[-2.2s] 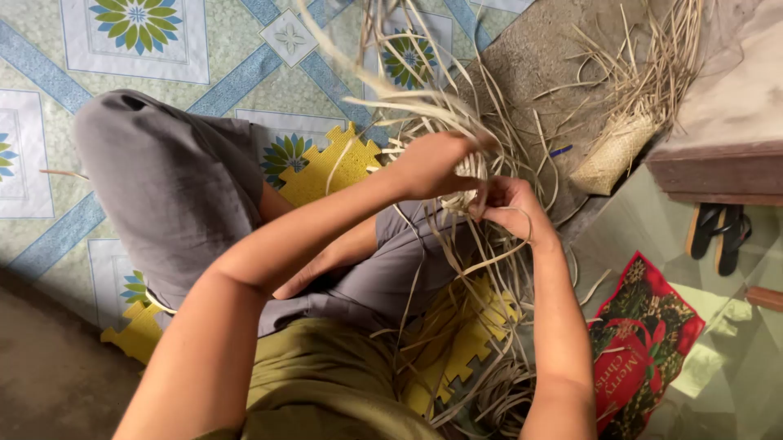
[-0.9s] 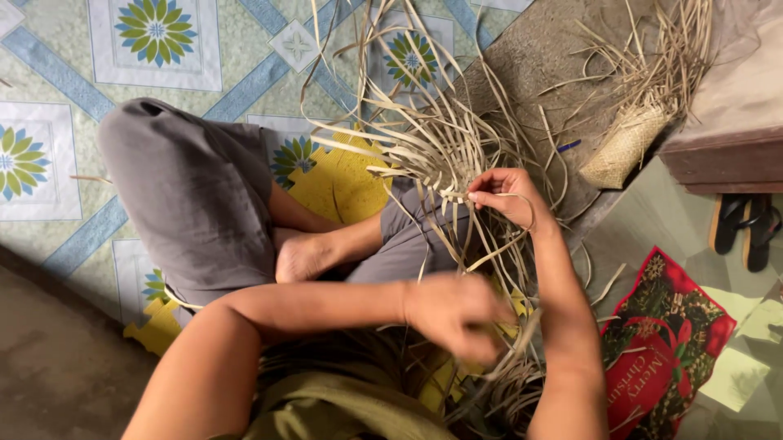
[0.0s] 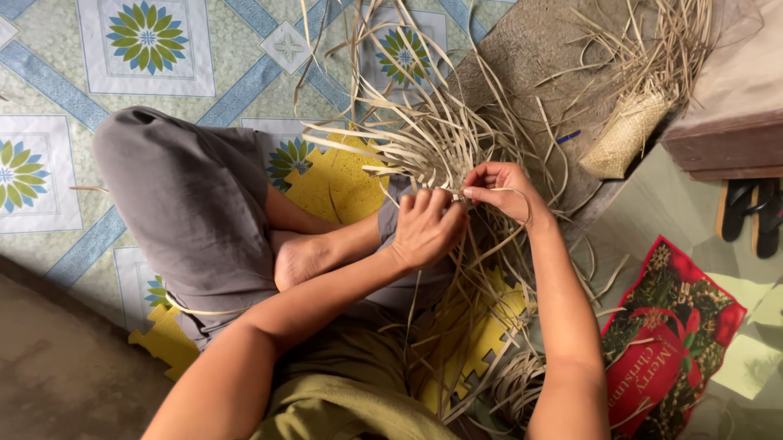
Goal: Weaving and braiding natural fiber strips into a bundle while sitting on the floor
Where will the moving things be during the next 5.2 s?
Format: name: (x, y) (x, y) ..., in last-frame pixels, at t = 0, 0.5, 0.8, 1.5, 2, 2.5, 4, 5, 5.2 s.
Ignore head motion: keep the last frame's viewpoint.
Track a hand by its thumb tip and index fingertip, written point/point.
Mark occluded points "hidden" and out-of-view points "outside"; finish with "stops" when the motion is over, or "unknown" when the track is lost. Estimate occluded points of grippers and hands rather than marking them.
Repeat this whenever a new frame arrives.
left hand: (463, 212)/(454, 213) (467, 197)/(459, 200) (458, 191)/(454, 193) (487, 142)/(488, 130) (440, 142)/(462, 130) (524, 119)/(503, 136) (471, 186)/(468, 183) (433, 224)/(429, 219) (399, 201)/(401, 186)

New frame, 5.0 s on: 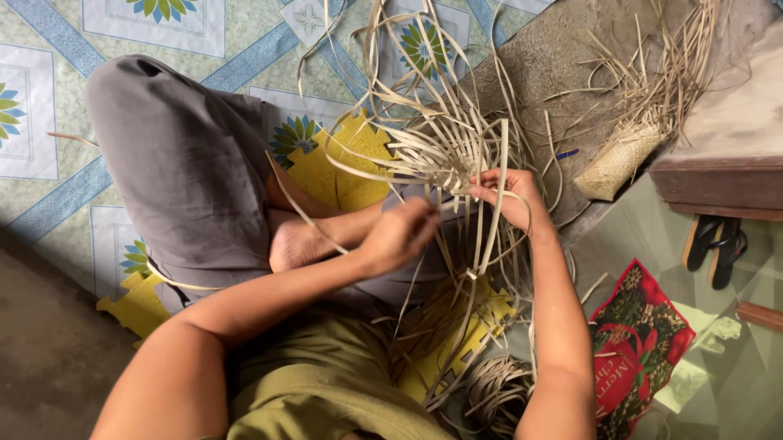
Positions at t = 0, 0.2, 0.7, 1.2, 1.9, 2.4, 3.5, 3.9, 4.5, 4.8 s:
partly woven fiber basket with long loose strips: (450, 167) (451, 164) (464, 165) (464, 166) (467, 166) (467, 167) (465, 171) (460, 169) (464, 161) (467, 162)
left hand: (439, 222)/(435, 216) (407, 195)/(410, 180) (463, 182)/(450, 183) (463, 181)/(453, 179) (463, 183)/(454, 181) (464, 189)/(449, 188) (470, 200)/(464, 193) (443, 208)/(438, 174) (474, 202)/(473, 200) (467, 197)/(467, 193)

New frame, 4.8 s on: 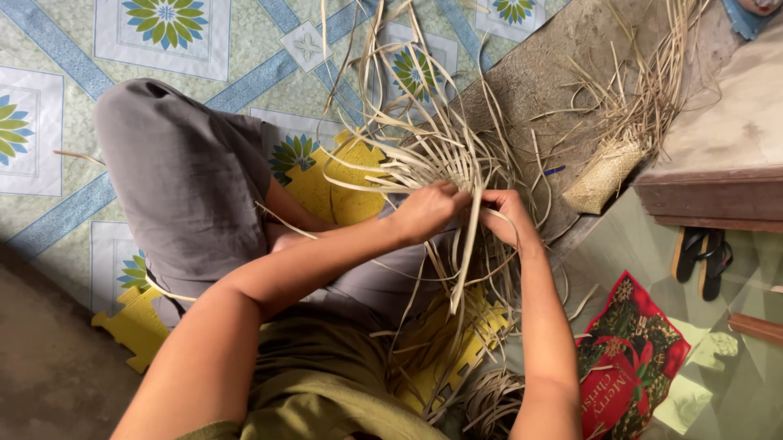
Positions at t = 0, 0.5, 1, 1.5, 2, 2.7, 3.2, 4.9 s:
partly woven fiber basket with long loose strips: (458, 175) (454, 175) (449, 173) (443, 183) (441, 181) (446, 180) (438, 184) (446, 190)
left hand: (459, 208)/(459, 204) (446, 196)/(443, 195) (455, 205)/(452, 207) (446, 231)/(452, 223) (452, 346)/(446, 333) (461, 197)/(450, 208) (444, 225)/(446, 231) (476, 46)/(468, 52)
right hand: (463, 210)/(463, 197) (455, 212)/(457, 207) (456, 212)/(454, 206) (446, 212)/(450, 212) (451, 209)/(451, 207) (453, 208)/(454, 203) (448, 210)/(448, 208) (452, 217)/(460, 202)

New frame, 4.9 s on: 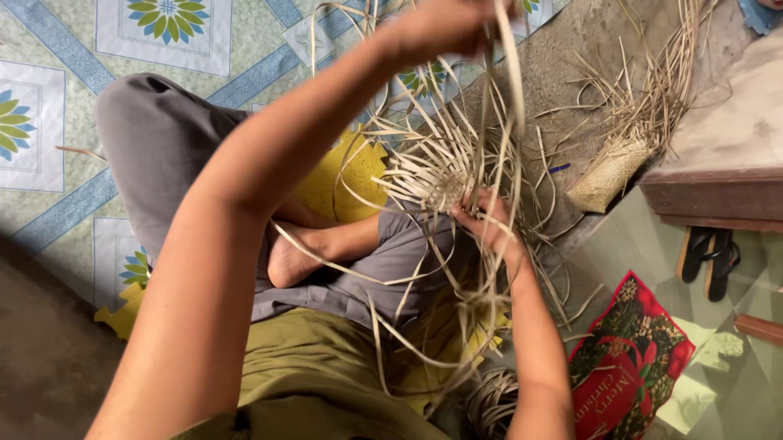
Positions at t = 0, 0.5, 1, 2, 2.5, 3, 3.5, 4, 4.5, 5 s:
partly woven fiber basket with long loose strips: (448, 187) (442, 186) (460, 191) (475, 182) (483, 187) (458, 190) (456, 188) (455, 190) (451, 193) (448, 188)
left hand: (479, 40)/(471, 45) (456, 101)/(455, 82) (465, 223)/(462, 217) (468, 218)/(462, 219) (473, 216)/(465, 223) (464, 217)/(461, 219) (476, 214)/(469, 217) (478, 222)/(463, 226) (481, 225)/(461, 221) (461, 225)/(473, 215)
right hand: (454, 214)/(462, 199) (449, 214)/(457, 213) (462, 232)/(492, 209) (597, 148)/(566, 139) (567, 184)/(561, 184) (429, 302)/(446, 266) (673, 344)/(679, 337) (449, 257)/(481, 231) (542, 413)/(588, 341) (457, 235)/(487, 199)

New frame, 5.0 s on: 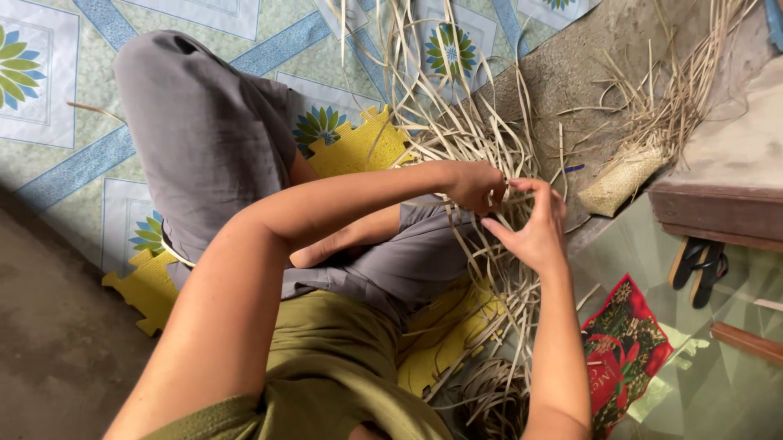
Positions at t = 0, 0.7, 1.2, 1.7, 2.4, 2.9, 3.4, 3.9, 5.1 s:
partly woven fiber basket with long loose strips: (477, 177) (483, 188) (484, 196) (486, 191) (489, 183) (498, 177) stops
left hand: (487, 216)/(499, 206) (482, 208)/(479, 199) (532, 197)/(552, 181) unknown
right hand: (485, 226)/(521, 193) (487, 220)/(504, 203) (476, 224)/(495, 209) (480, 236)/(483, 202) (490, 213)/(504, 211) (506, 204)/(510, 203) (502, 206)/(506, 201) (494, 208)/(494, 201) (486, 209)/(490, 200)

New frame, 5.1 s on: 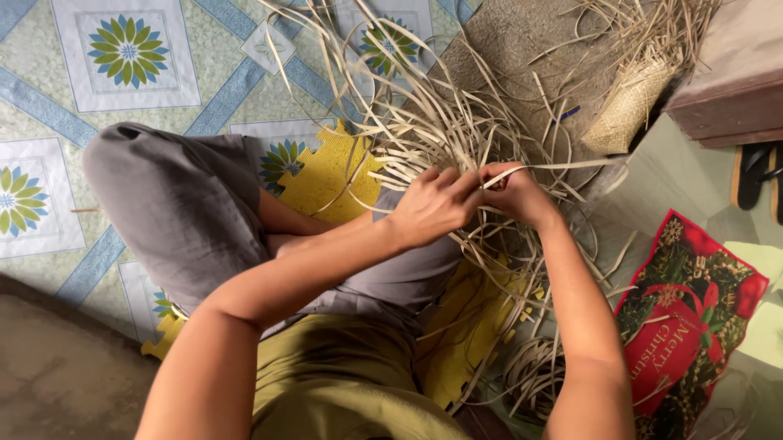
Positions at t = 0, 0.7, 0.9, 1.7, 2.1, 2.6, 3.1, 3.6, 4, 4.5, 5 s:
partly woven fiber basket with long loose strips: (455, 159) (455, 159) (453, 160) (446, 176) (452, 166) (452, 159) (452, 162) (452, 164) (455, 171) (445, 174) (446, 167)
left hand: (473, 190)/(470, 195) (463, 196)/(456, 191) (459, 192)/(460, 191) (433, 97)/(442, 73) (455, 202)/(444, 191) (459, 202)/(455, 211) (458, 215)/(455, 224) (458, 200)/(449, 201) (466, 156)/(458, 166) (495, 192)/(495, 190) (480, 252)/(472, 253)

